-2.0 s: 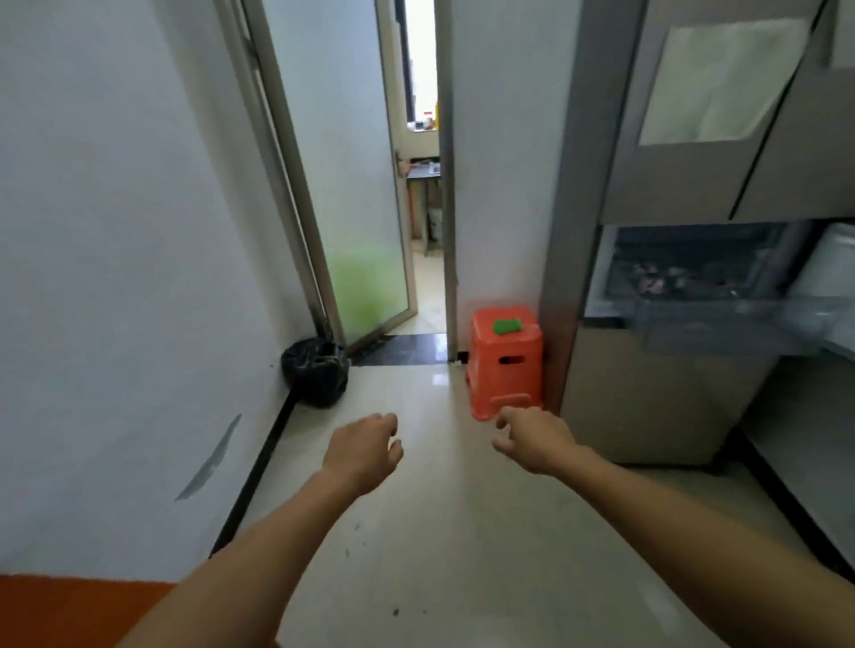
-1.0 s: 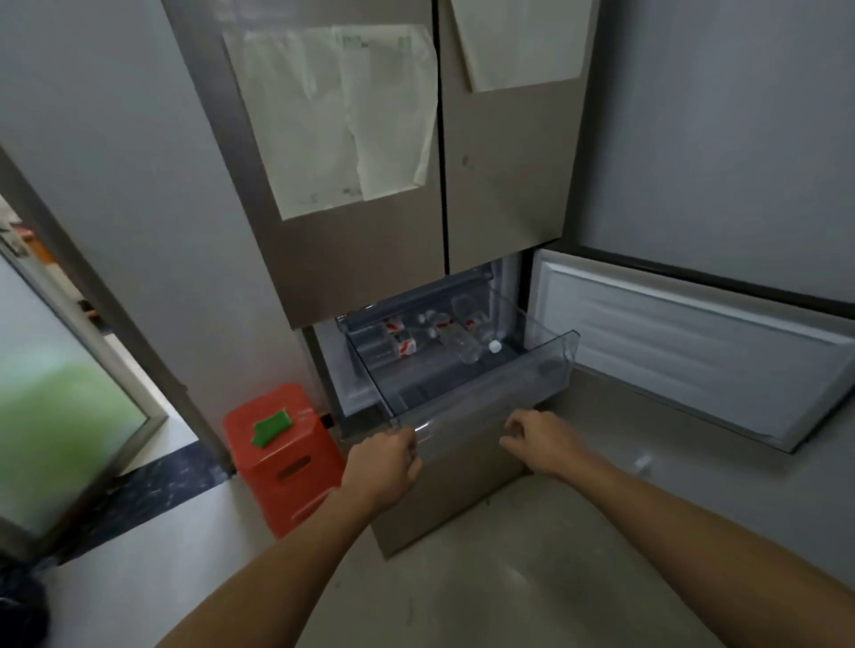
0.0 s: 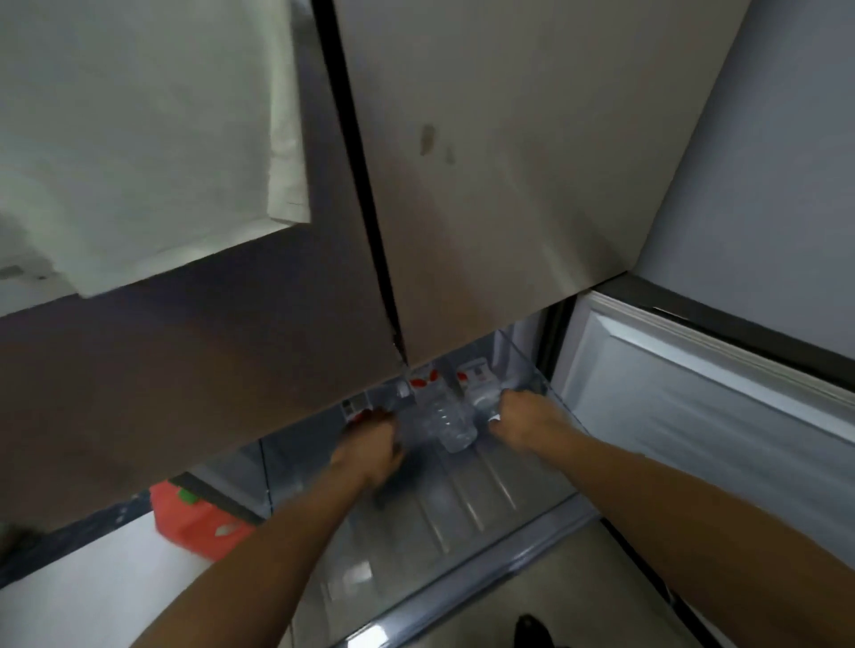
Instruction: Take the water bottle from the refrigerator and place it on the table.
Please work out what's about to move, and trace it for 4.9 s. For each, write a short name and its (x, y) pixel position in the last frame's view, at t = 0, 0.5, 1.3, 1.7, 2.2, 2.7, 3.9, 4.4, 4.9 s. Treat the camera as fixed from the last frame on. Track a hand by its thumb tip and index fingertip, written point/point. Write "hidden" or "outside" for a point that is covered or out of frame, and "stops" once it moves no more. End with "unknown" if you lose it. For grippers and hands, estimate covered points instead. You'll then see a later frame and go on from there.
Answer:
clear water bottle with red label: (353, 425) (355, 421) (344, 519) (320, 584) outside hidden hidden hidden hidden
clear water bottle with red label: (480, 386) (478, 383) (505, 422) (509, 460) (413, 544) outside hidden hidden hidden
left hand: (401, 441)/(392, 419) (400, 408)/(405, 381) (350, 489)/(339, 475) (315, 506)/(290, 505) outside unknown
right hand: (489, 418)/(503, 408) (491, 413)/(497, 406) (508, 410)/(527, 395) (497, 399)/(514, 384) (354, 482)/(381, 454) unknown

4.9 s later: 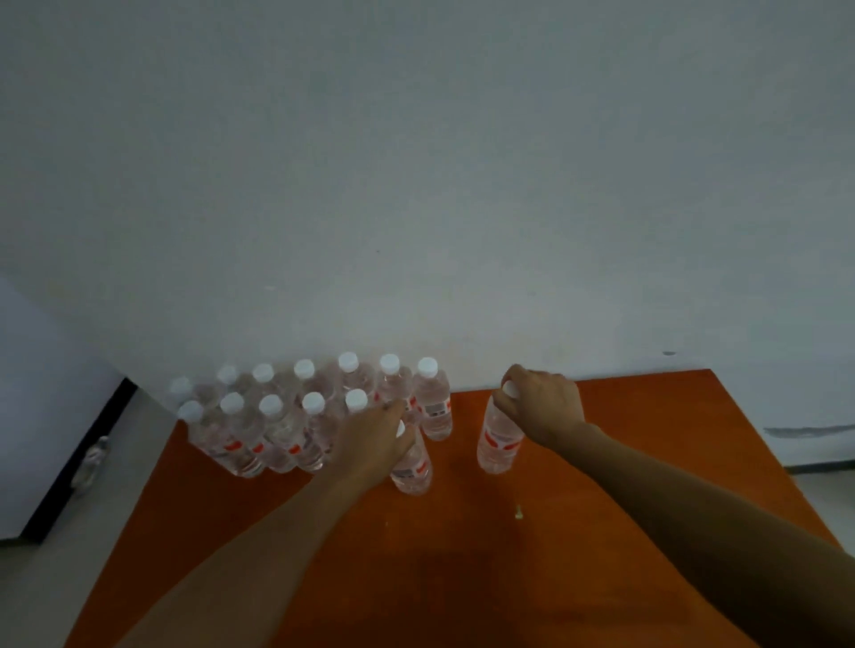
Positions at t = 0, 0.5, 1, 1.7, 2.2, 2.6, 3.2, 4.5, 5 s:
clear water bottle with red label: (410, 461) (411, 438) (414, 438) (408, 429) stops
clear water bottle with red label: (501, 434) (464, 400) stops
left hand: (415, 418)/(408, 408) (417, 396)/(409, 373) (417, 415)/(413, 403) outside unknown
right hand: (493, 384)/(509, 380) (445, 363)/(459, 355) (493, 407)/(504, 387) outside unknown

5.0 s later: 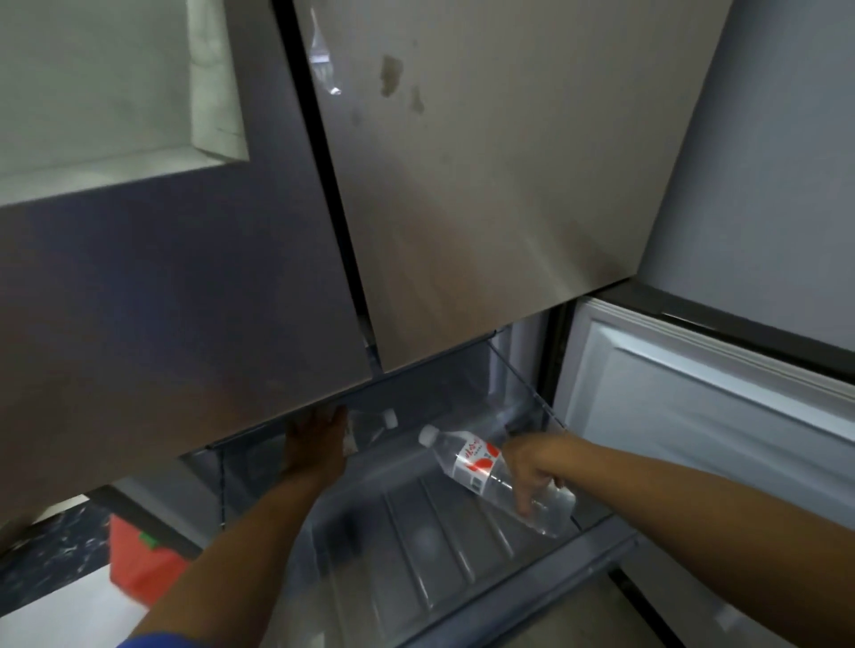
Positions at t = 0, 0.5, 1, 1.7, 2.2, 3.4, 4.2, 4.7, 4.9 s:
clear water bottle with red label: (347, 434) (356, 476) (349, 487) (307, 531) (228, 617) hidden hidden hidden hidden
clear water bottle with red label: (494, 478) (488, 485) (525, 480) (555, 474) (480, 497) hidden hidden hidden hidden
left hand: (337, 451)/(340, 407) (346, 488)/(354, 447) (401, 502)/(399, 487) (378, 453)/(366, 438) (122, 531)/(33, 612) unknown
right hand: (522, 521)/(513, 484) (429, 448)/(431, 429) (468, 435)/(477, 418) (507, 435)/(518, 421) (415, 415)/(435, 396) unknown

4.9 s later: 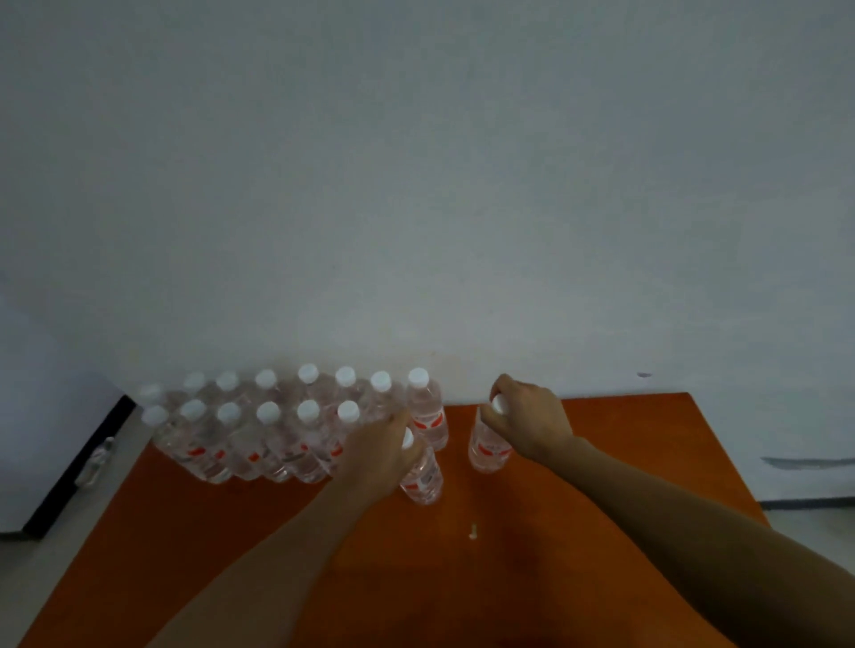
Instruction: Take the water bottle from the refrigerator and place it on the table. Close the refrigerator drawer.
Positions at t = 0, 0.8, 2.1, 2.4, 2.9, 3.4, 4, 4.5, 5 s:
clear water bottle with red label: (419, 469) (391, 441) hidden hidden hidden hidden hidden hidden hidden
clear water bottle with red label: (490, 437) (453, 403) hidden hidden hidden hidden hidden hidden hidden
left hand: (426, 433)/(414, 424) (390, 421)/(389, 401) unknown
right hand: (481, 402)/(496, 394) (454, 396)/(469, 364) unknown

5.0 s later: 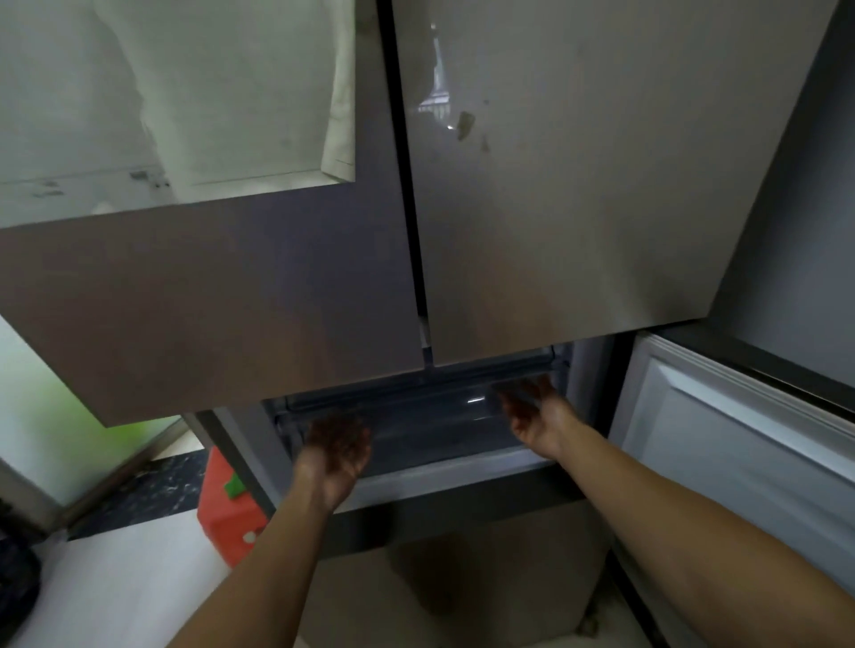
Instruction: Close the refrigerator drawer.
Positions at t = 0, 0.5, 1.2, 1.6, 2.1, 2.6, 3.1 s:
refrigerator compartment door with white lining: (741, 461) (741, 461) outside outside outside (393, 542) (430, 475)
left hand: (333, 423)/(352, 413) (362, 442)/(374, 453) (595, 549)/(596, 563) (524, 599)/(521, 610) outside (121, 534)/(150, 564) (148, 460)/(104, 433)
right hand: (529, 379)/(512, 385) (543, 407)/(540, 420) outside outside (608, 539)/(694, 530) (339, 514)/(375, 500) (310, 462)/(319, 422)

